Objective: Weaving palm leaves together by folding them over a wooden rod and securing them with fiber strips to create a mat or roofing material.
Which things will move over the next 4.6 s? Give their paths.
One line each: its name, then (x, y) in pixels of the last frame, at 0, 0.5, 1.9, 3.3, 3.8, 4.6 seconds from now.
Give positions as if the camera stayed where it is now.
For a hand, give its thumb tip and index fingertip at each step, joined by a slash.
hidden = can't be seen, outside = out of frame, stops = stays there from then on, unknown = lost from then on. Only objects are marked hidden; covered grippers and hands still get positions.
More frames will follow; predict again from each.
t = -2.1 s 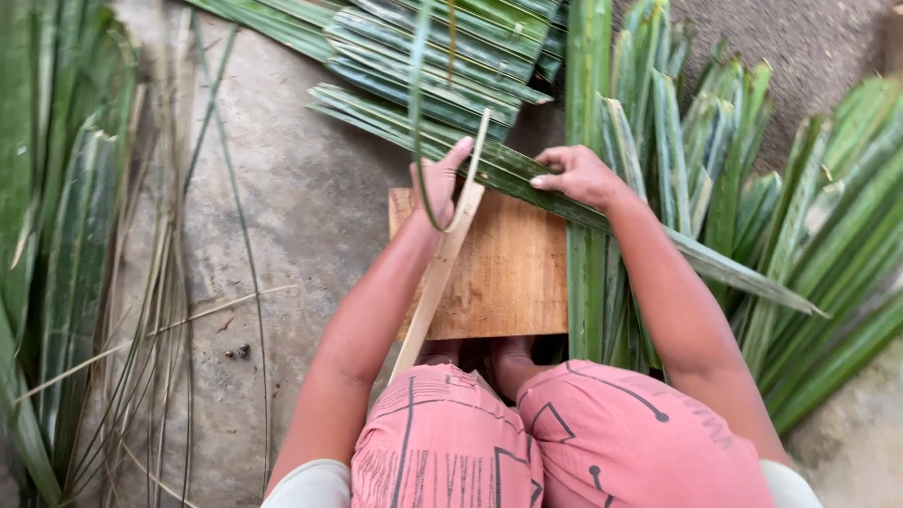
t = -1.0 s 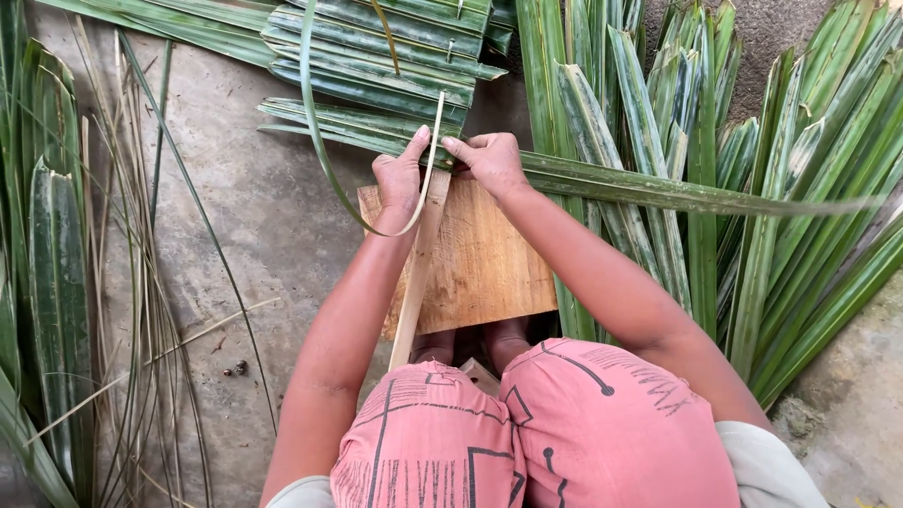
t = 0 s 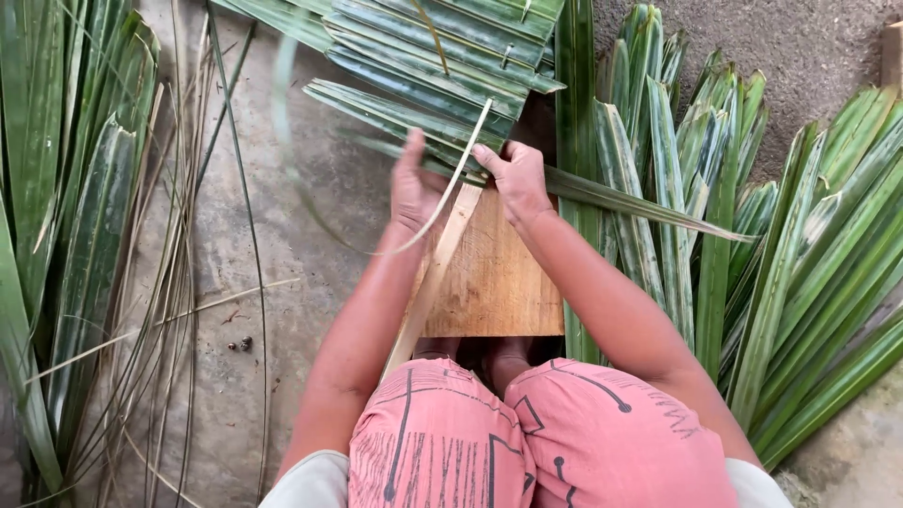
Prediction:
long green palm leaf: (451, 144) (394, 134) (385, 123) (404, 127) (401, 123) (405, 116)
woven palm leaf panel on wooden rod: (437, 56) (437, 56) (437, 56) (437, 56) (437, 56) (451, 72)
left hand: (404, 128)/(423, 127) (391, 107)/(393, 116) (449, 134)/(456, 141) (459, 122)/(453, 151) (466, 123)/(451, 156) (484, 123)/(468, 139)
right hand: (476, 146)/(481, 147) (478, 147)/(482, 147) (487, 125)/(503, 130) (499, 171)/(500, 166) (505, 161)/(506, 157) (509, 120)/(510, 139)

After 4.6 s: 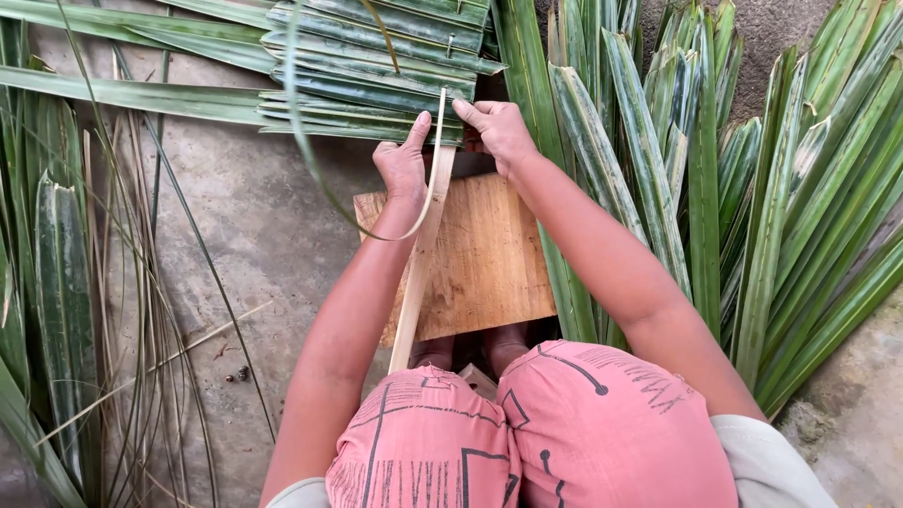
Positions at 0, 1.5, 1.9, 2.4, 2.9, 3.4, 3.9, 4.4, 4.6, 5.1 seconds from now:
long green palm leaf: (641, 141) (641, 141) (641, 141) (641, 141) (641, 141) (641, 141) (641, 141) (662, 199) (658, 205) (679, 284)
woven palm leaf panel on wooden rod: (381, 63) (383, 64) (383, 63) (381, 62) (374, 59) (364, 55) (375, 27) (393, 34) (370, 58) (370, 58)
left hand: (429, 111)/(417, 130) (441, 119)/(424, 128) (425, 114)/(416, 129) (426, 114)/(415, 128) (420, 94)/(413, 112) (416, 104)/(408, 114) (413, 113)/(405, 136) (398, 108)/(404, 131) (384, 120)/(393, 148) (403, 295)/(407, 287)
right hand: (456, 101)/(461, 121) (456, 131)/(456, 138) (444, 116)/(448, 110) (436, 101)/(443, 101) (431, 108)/(439, 107) (441, 115)/(444, 123) (484, 163)/(500, 136) (656, 234)/(689, 220) (659, 240)/(681, 231) (690, 297)/(682, 287)

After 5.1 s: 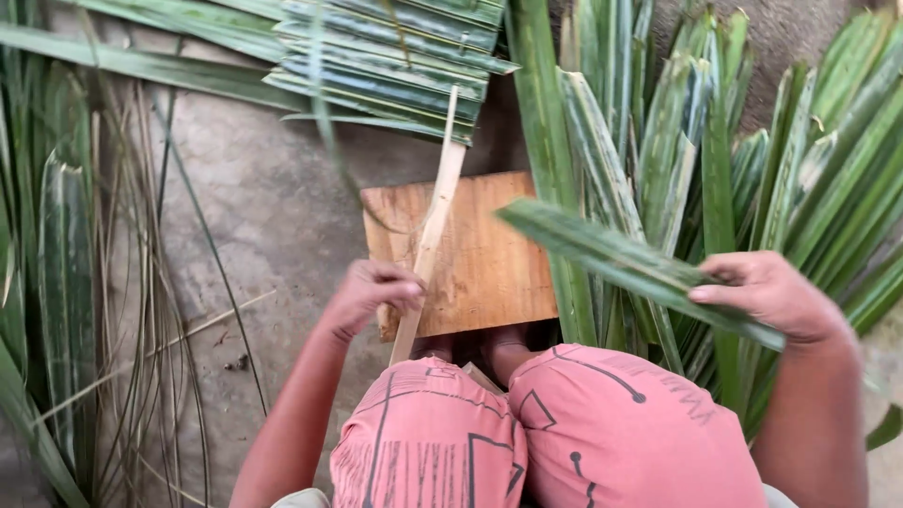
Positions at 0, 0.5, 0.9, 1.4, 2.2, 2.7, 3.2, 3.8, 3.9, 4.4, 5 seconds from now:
long green palm leaf: (684, 286) (498, 195) (516, 184) (522, 181) (515, 183) (522, 184) (528, 188) (521, 175) (516, 171) (356, 147) (350, 148)
left hand: (414, 286)/(418, 278) (390, 164)/(389, 171) (394, 149)/(391, 158) (396, 145)/(390, 155) (441, 145)/(429, 154) (441, 143)/(426, 152) (441, 144)/(427, 153) (419, 152)/(421, 176) (395, 148)/(429, 152) (309, 130)/(312, 132) (405, 146)/(393, 160)
right hand: (696, 298)/(688, 288) (463, 201)/(463, 185) (474, 185)/(474, 166) (474, 177)/(476, 156) (487, 168)/(489, 156) (478, 189)/(484, 173) (453, 164)/(464, 165) (438, 158)/(442, 160) (434, 158)/(438, 158) (435, 157)/(441, 164) (440, 158)/(447, 164)

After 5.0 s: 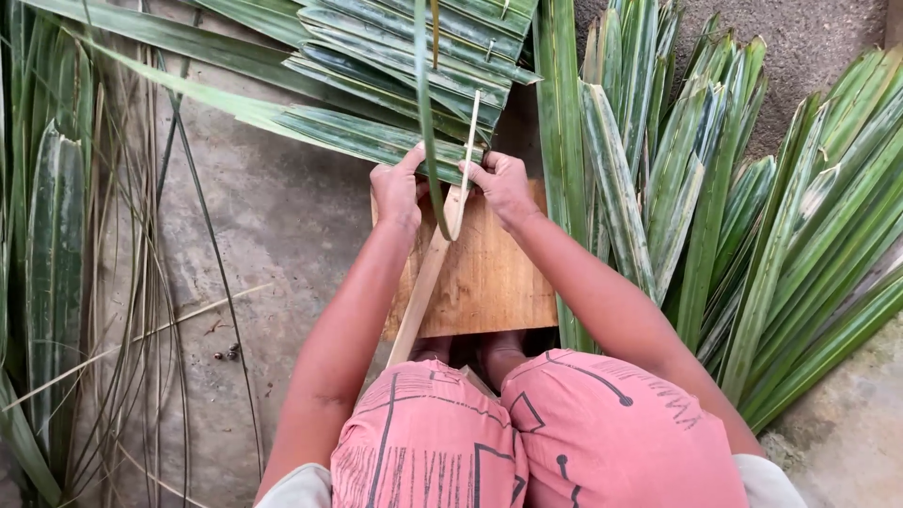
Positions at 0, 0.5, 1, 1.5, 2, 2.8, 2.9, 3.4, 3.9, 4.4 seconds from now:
long green palm leaf: (367, 141) (360, 153) (354, 165) (368, 156) (374, 135) (375, 122) stops
left hand: (425, 146)/(410, 158) (443, 144)/(429, 157) (437, 149)/(420, 149) (429, 151)/(420, 159) (434, 139)/(424, 147) (442, 133)/(428, 141) (440, 137)/(427, 142) (434, 146)/(424, 150) (432, 147)/(416, 155) (440, 129)/(439, 136)
right hand: (458, 160)/(465, 167) (466, 188)/(470, 176) (472, 184)/(467, 168) (483, 171)/(476, 165) (479, 174)/(478, 169) (487, 151)/(485, 146) (482, 149)/(477, 143) (472, 145)/(469, 145) (466, 147)/(462, 144) (465, 144)/(461, 139)

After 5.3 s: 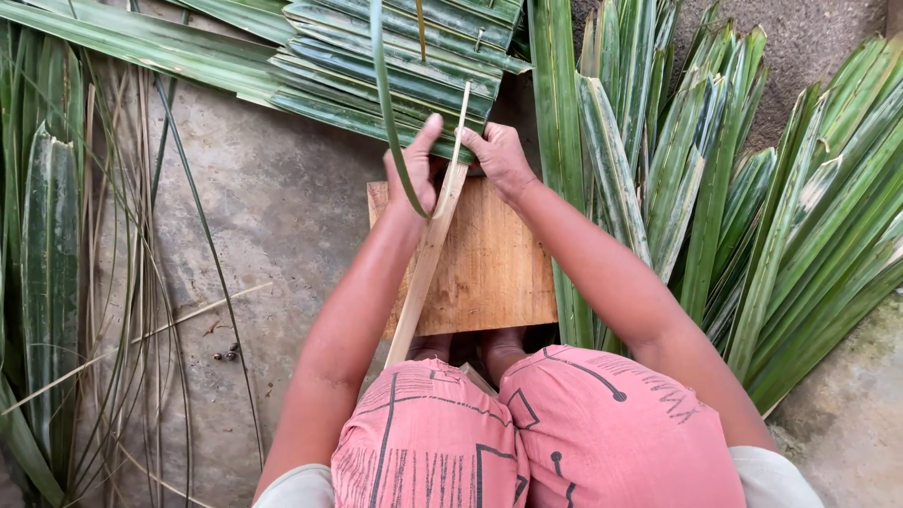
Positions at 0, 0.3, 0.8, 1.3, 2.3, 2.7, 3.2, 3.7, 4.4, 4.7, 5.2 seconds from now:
thin fiber strip: (404, 172) (404, 172) (404, 172) (404, 172) (401, 61) (566, 178) (542, 257) (500, 270) (514, 282) (445, 329) (393, 257)
woven palm leaf panel on wooden rod: (398, 71) (389, 69) (385, 57) (380, 53) (375, 53) (375, 56) (388, 61) (389, 61) (394, 58) stops
right hand: (459, 125)/(460, 136) (457, 133)/(460, 138) (447, 118)/(451, 121) (446, 110)/(452, 115) (424, 19)/(423, 12) (479, 87)/(482, 81) (471, 97)/(472, 93) (471, 98)/(471, 92) (474, 95)/(474, 90) (469, 102)/(469, 96) (469, 92)/(472, 89)

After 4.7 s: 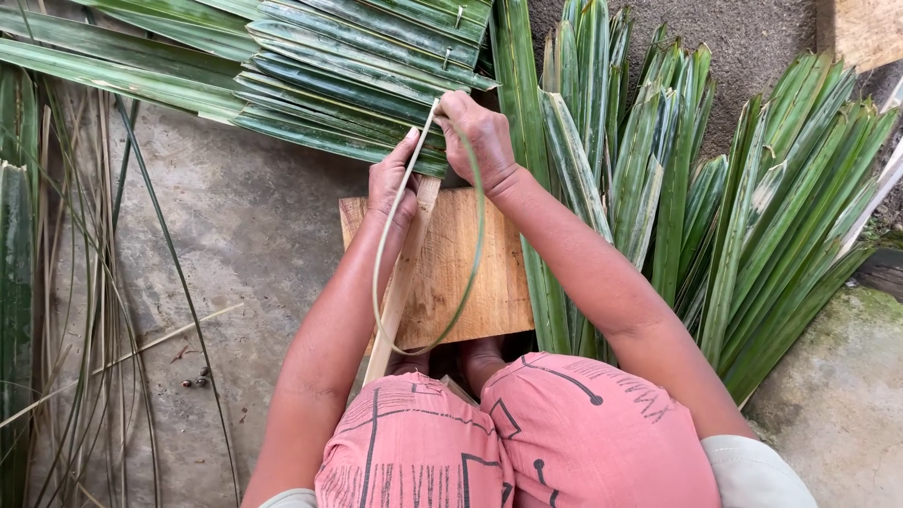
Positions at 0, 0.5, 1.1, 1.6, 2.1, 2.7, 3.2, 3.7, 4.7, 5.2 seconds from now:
thin fiber strip: (423, 350) (367, 282) (259, 263) (273, 238) (308, 237) (314, 237) (319, 239) (352, 239) (382, 227) (382, 326)
woven palm leaf panel on wooden rod: (364, 78) (369, 78) (383, 67) (382, 69) (385, 70) (384, 69) (383, 69) (380, 71) (384, 48) (379, 54)
left hand: (410, 135)/(416, 137) (413, 132)/(419, 136) (428, 120)/(402, 140) (429, 118)/(401, 138) (433, 113)/(400, 136) (438, 107)/(401, 134) (444, 108)/(408, 135) (426, 124)/(391, 146) (415, 137)/(407, 153) (416, 139)/(406, 141)
right hand: (441, 121)/(441, 115) (441, 111)/(443, 109) (439, 130)/(442, 121) (449, 151)/(446, 148) (453, 130)/(457, 139) (447, 133)/(455, 140) (443, 133)/(451, 140) (449, 126)/(450, 137) (406, 184)/(404, 186) (529, 313)/(519, 313)

